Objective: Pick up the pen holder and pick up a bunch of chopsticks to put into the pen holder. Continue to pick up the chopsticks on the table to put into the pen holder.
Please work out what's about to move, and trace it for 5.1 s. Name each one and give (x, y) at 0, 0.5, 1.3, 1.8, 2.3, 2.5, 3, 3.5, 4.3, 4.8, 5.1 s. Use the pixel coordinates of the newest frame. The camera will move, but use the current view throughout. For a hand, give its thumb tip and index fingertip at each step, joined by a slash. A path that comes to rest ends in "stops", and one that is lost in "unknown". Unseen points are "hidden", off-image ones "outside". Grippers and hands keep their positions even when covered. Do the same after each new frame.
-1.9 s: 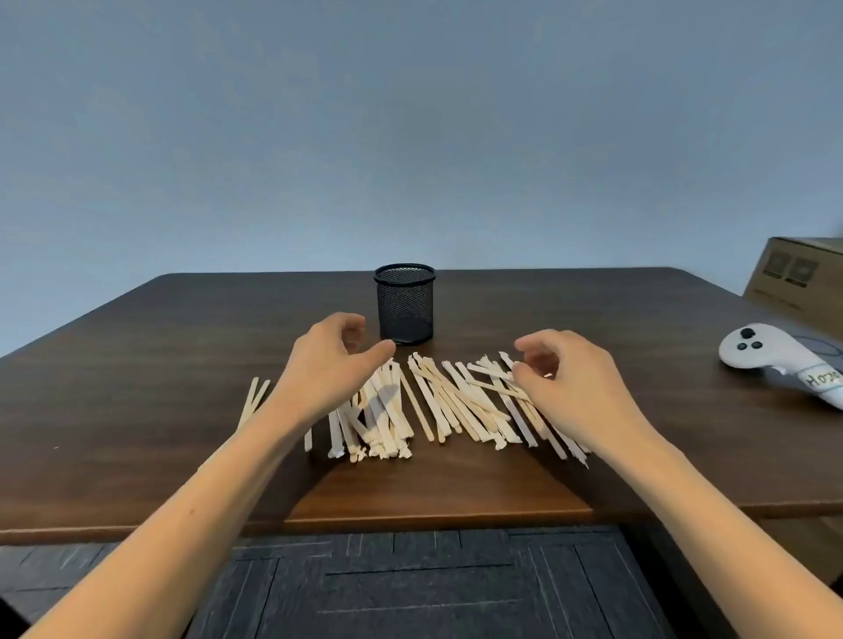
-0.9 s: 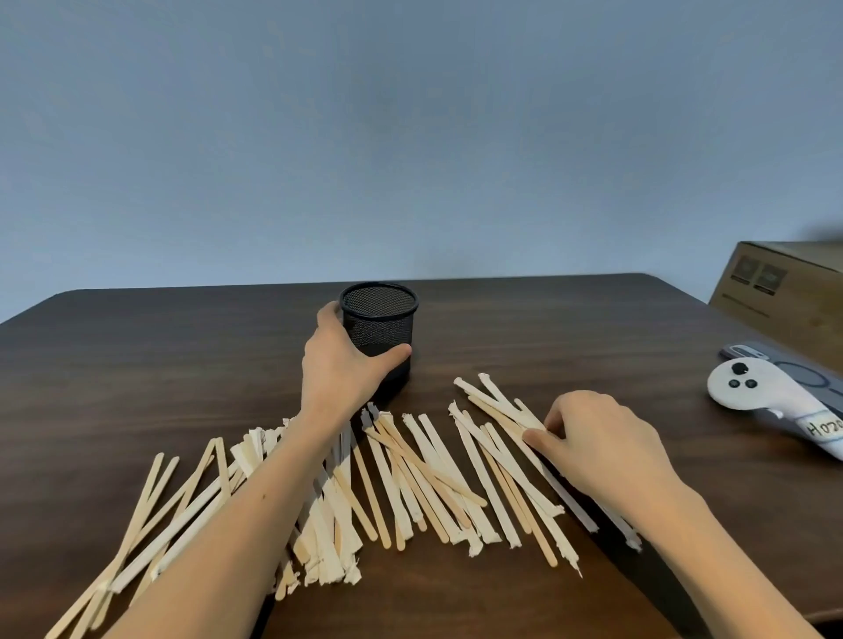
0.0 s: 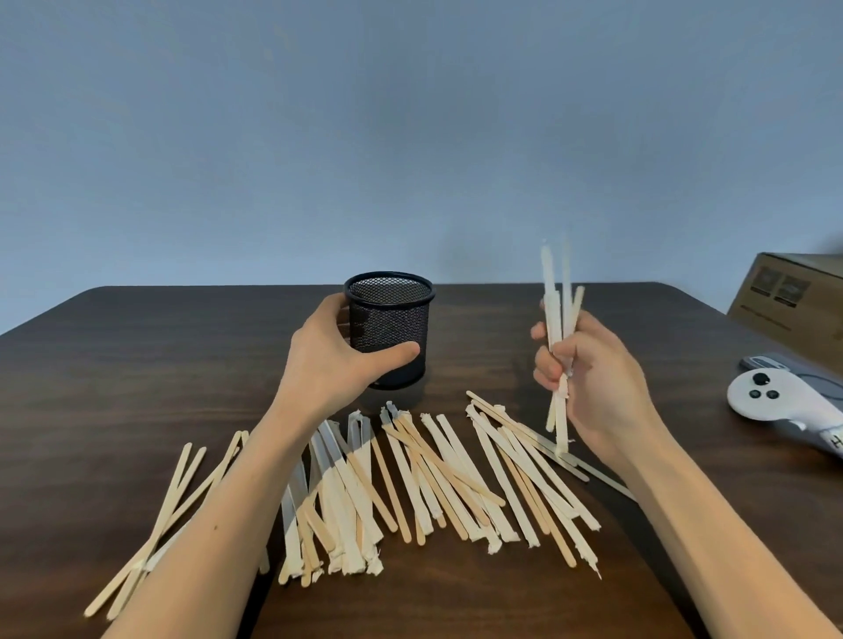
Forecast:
black mesh pen holder: (390, 329) (372, 352) (355, 379) (363, 387) (345, 377) (341, 384) (356, 397) (349, 394) (354, 396) (357, 400) (350, 395)
small bunch of wrapped and bare chopsticks: (561, 343) (582, 318) (538, 359) (523, 275) (395, 358) (390, 367) (407, 382) (399, 374) (404, 376) (409, 387) hidden
bunch of wrapped and bare chopsticks: hidden hidden hidden (525, 484) (525, 484) (525, 484) (518, 475) (538, 411) (549, 432) (521, 319) (387, 409)
left hand: (410, 344)/(360, 294) (389, 385)/(361, 317) (366, 413)/(352, 337) (374, 424)/(363, 344) (356, 413)/(345, 330) (351, 424)/(341, 339) (370, 440)/(354, 351) (359, 436)/(347, 349) (366, 441)/(351, 351) (371, 449)/(357, 349) (360, 444)/(349, 346)
right hand: (550, 346)/(534, 310) (558, 287)/(541, 309) (505, 324)/(486, 349) (518, 232)/(495, 271) (472, 260)/(443, 294) (471, 411)/(512, 387) (506, 447)/(511, 444) (529, 387)/(529, 390) (543, 345)/(508, 375) (528, 240)/(479, 288) (403, 247)/(411, 286)

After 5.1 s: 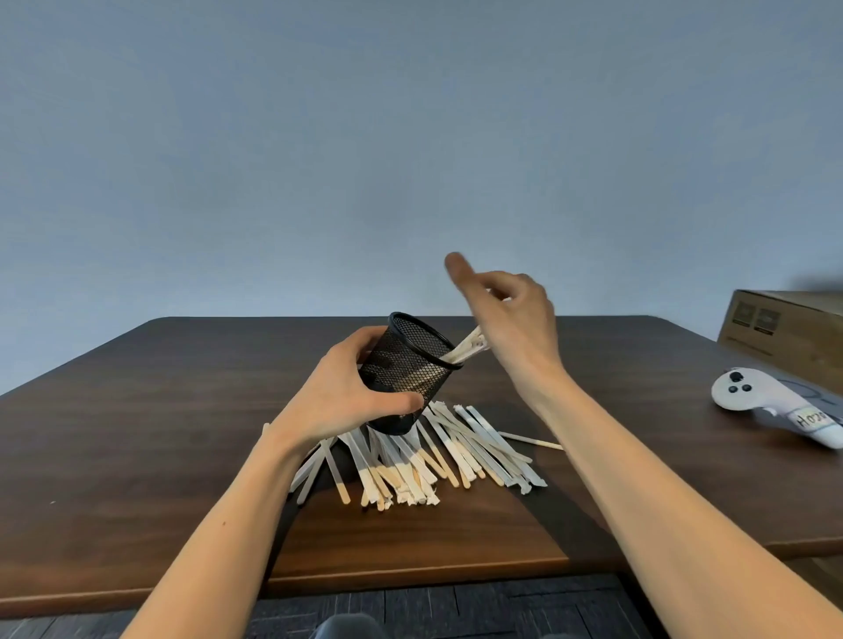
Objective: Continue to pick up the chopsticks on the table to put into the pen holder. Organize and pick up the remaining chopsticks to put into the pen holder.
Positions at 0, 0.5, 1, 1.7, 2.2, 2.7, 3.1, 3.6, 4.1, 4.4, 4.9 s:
black mesh pen holder: (407, 372) (364, 384) (364, 385) (364, 384) (366, 387) (364, 388) (365, 387) (362, 387) (327, 381) (298, 377) (299, 382)
bunch of wrapped and bare chopsticks: (487, 445) (487, 440) (498, 426) (493, 366) (496, 350) (482, 371) (473, 387) (504, 270) (361, 359) hidden hidden
thin bunch of wrapped and bare chopsticks: hidden hidden hidden (469, 430) (469, 430) (469, 430) (469, 430) (469, 430) (469, 430) (464, 419) (431, 399)
left hand: (420, 401)/(404, 337) (374, 413)/(365, 354) (377, 413)/(364, 353) (372, 410)/(361, 354) (378, 413)/(364, 352) (380, 415)/(366, 353) (376, 414)/(362, 354) (373, 420)/(363, 351) (338, 410)/(329, 348) (310, 410)/(302, 352) (305, 411)/(299, 356)
right hand: (458, 251)/(455, 286) (481, 430)/(492, 441) (490, 419)/(498, 413) (496, 359)/(481, 372) (477, 331)/(473, 346) (461, 331)/(463, 345) (453, 338)/(455, 370) (508, 236)/(483, 266) (458, 283)/(430, 305) (392, 387)/(409, 389) (408, 379)/(420, 370)

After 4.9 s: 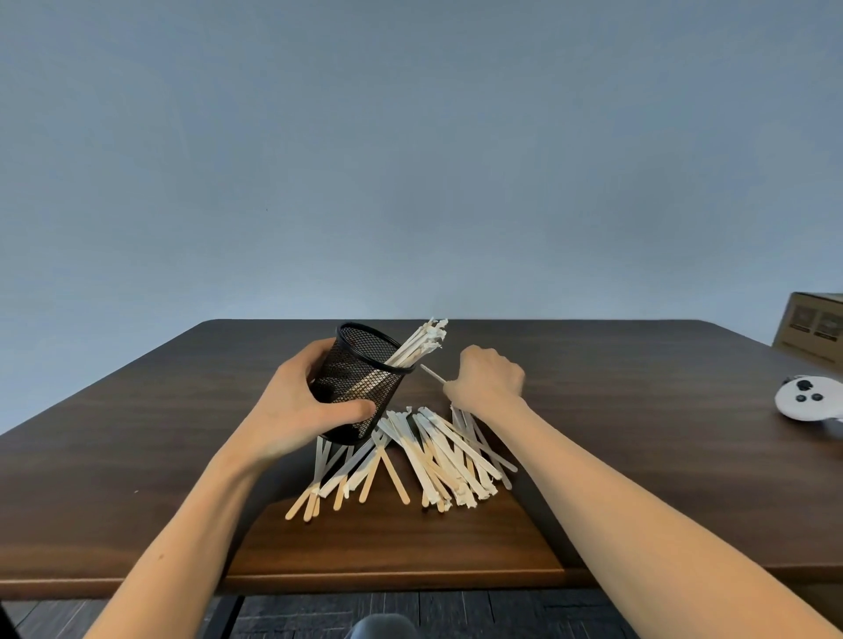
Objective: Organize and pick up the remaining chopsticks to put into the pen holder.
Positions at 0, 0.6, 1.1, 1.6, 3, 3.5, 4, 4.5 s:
black mesh pen holder: (357, 382) (369, 390) stops
thin bunch of wrapped and bare chopsticks: (487, 402) (542, 438) (528, 427) (518, 420) (539, 339) (537, 362) (532, 352) (533, 352)
left hand: (363, 410)/(356, 357) (384, 420)/(372, 360) stops
right hand: (457, 381)/(468, 372) (518, 429)/(545, 433) (491, 420)/(522, 426) (509, 411)/(498, 402) (513, 318)/(521, 310) (512, 319)/(524, 322) (500, 297)/(524, 286) (508, 298)/(521, 286)

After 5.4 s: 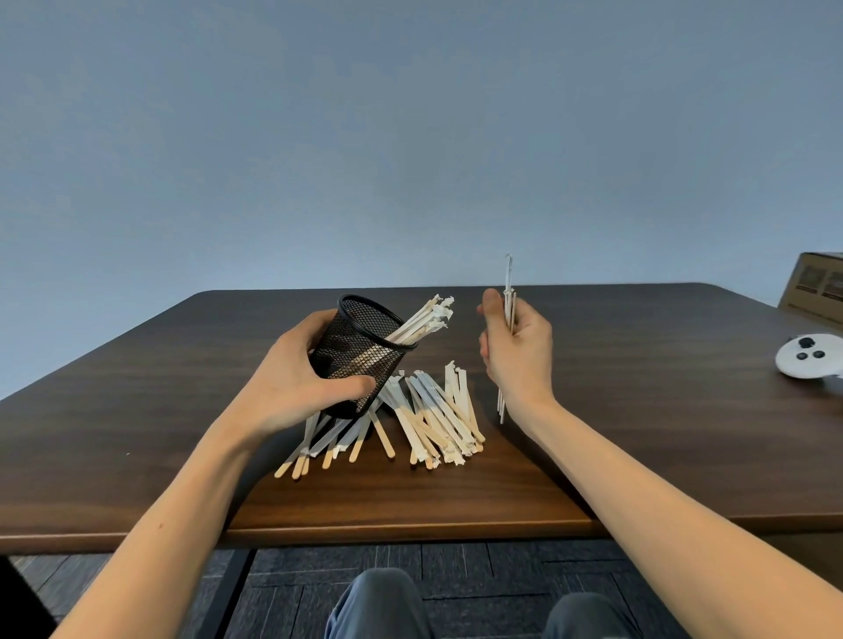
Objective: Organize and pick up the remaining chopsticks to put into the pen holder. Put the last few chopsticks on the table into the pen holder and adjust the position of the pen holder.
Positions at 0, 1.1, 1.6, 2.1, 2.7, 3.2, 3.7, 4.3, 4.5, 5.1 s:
black mesh pen holder: (357, 356) (325, 348) (307, 353) (326, 358) (331, 358) (329, 359) (324, 359) (296, 359) stops
bunch of white paper-wrapped chopsticks: (448, 419) (448, 419) (473, 409) (487, 353) (494, 309) (482, 351) (437, 255) (336, 335) hidden hidden
bunch of wrapped and bare chopsticks: hidden hidden hidden (451, 417) (451, 417) (451, 417) (451, 417) (445, 416) (449, 417) (457, 351)
left hand: (371, 384)/(360, 322) (335, 387)/(336, 316) (320, 395)/(320, 322) (336, 395)/(336, 325) (338, 396)/(335, 323) (336, 396)/(331, 324) (333, 395)/(328, 323) (305, 396)/(301, 325) stops
right hand: (491, 292)/(476, 323) (461, 301)/(460, 325) (453, 386)/(464, 387) (468, 322)/(470, 326) (474, 267)/(470, 279) (472, 284)/(460, 318) (459, 204)/(426, 249) (390, 399)/(450, 411) (405, 401)/(441, 400) (433, 320)/(443, 335)

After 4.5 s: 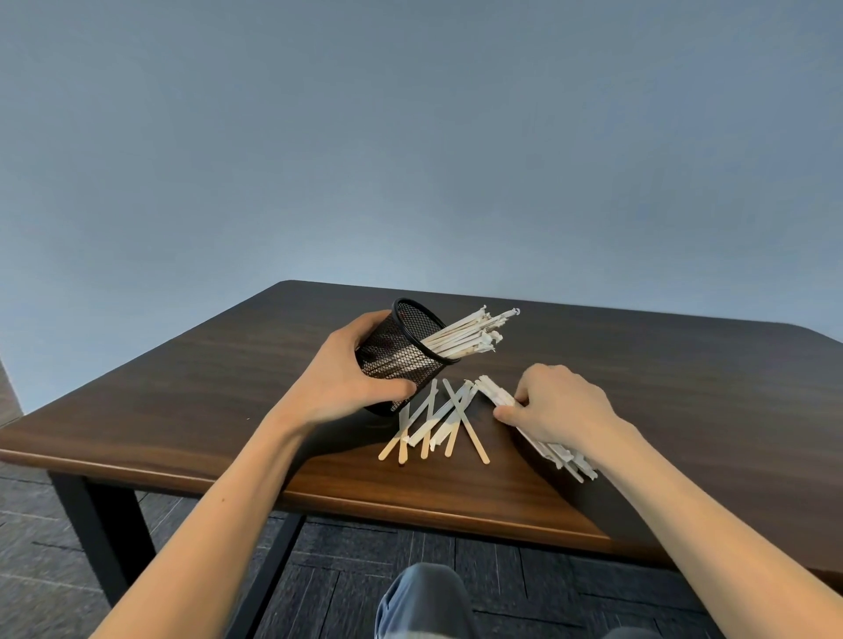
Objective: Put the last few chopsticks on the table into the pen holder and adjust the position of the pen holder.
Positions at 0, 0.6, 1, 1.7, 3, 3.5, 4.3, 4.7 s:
black mesh pen holder: (402, 356) (404, 355) (405, 355) (416, 358) (377, 350) (388, 354) (383, 353) (379, 353)
bunch of wrapped and bare chopsticks: (535, 427) (546, 364) (551, 355) (517, 258) (423, 315) hidden hidden hidden
small bunch of wrapped and bare chopsticks: (437, 419) (437, 419) (437, 419) (437, 419) (489, 418) (519, 391) (558, 363) (544, 339)
left hand: (412, 390)/(408, 324) (413, 390)/(408, 324) (413, 391)/(410, 325) (420, 391)/(417, 325) (388, 382)/(380, 320) (400, 388)/(393, 323) (396, 387)/(387, 321) (388, 384)/(383, 320)
right hand: (493, 406)/(532, 410) (526, 332)/(534, 347) (525, 311)/(527, 319) (539, 200)/(508, 235) (466, 403)/(503, 401) (507, 376)/(517, 378) (543, 315)/(544, 345) (553, 294)/(527, 329)

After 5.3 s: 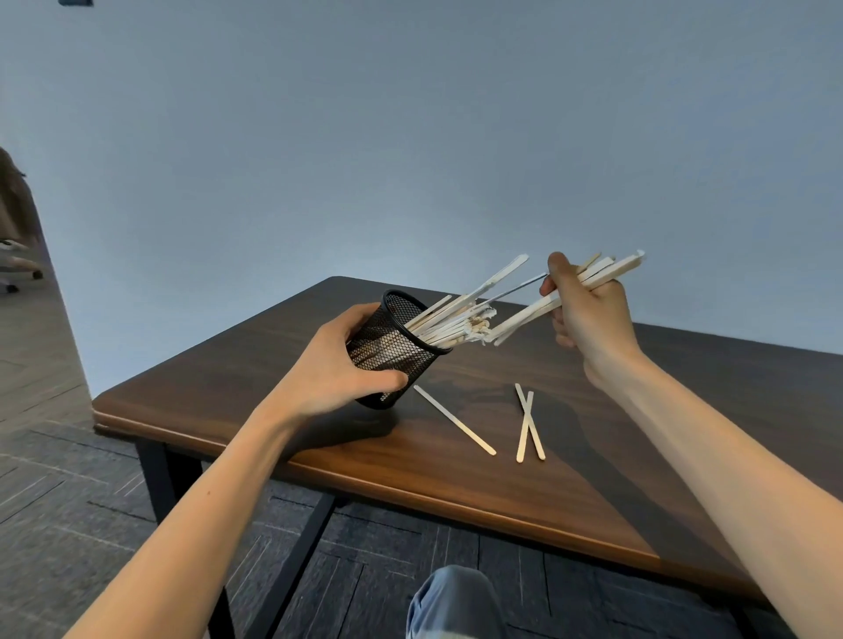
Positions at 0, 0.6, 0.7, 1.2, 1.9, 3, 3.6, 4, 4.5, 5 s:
black mesh pen holder: (393, 348) (400, 349) (400, 350) (389, 348) (397, 352) (407, 353) (421, 353) (458, 362) (523, 380) (522, 376)
small bunch of wrapped and bare chopsticks: (564, 295) (460, 298) (437, 327) hidden hidden hidden hidden hidden hidden hidden
few bare wooden chopsticks: (526, 423) (526, 423) (526, 423) (515, 428) (547, 423) (582, 369) (558, 228) hidden hidden hidden
left hand: (399, 384)/(395, 319) (409, 382)/(403, 322) (410, 382)/(402, 321) (402, 377)/(391, 319) (411, 380)/(401, 323) (418, 384)/(409, 325) (431, 387)/(421, 326) (469, 392)/(449, 338) (528, 399)/(500, 347) (537, 395)/(506, 346)
right hand: (558, 258)/(550, 294) (463, 223)/(465, 253) (476, 210)/(478, 228) (487, 383)/(499, 405) (533, 402)/(528, 400) (585, 320)/(561, 348) (549, 197)/(519, 237) (608, 248)/(586, 240) (525, 414)/(545, 348) (638, 322)/(615, 227)

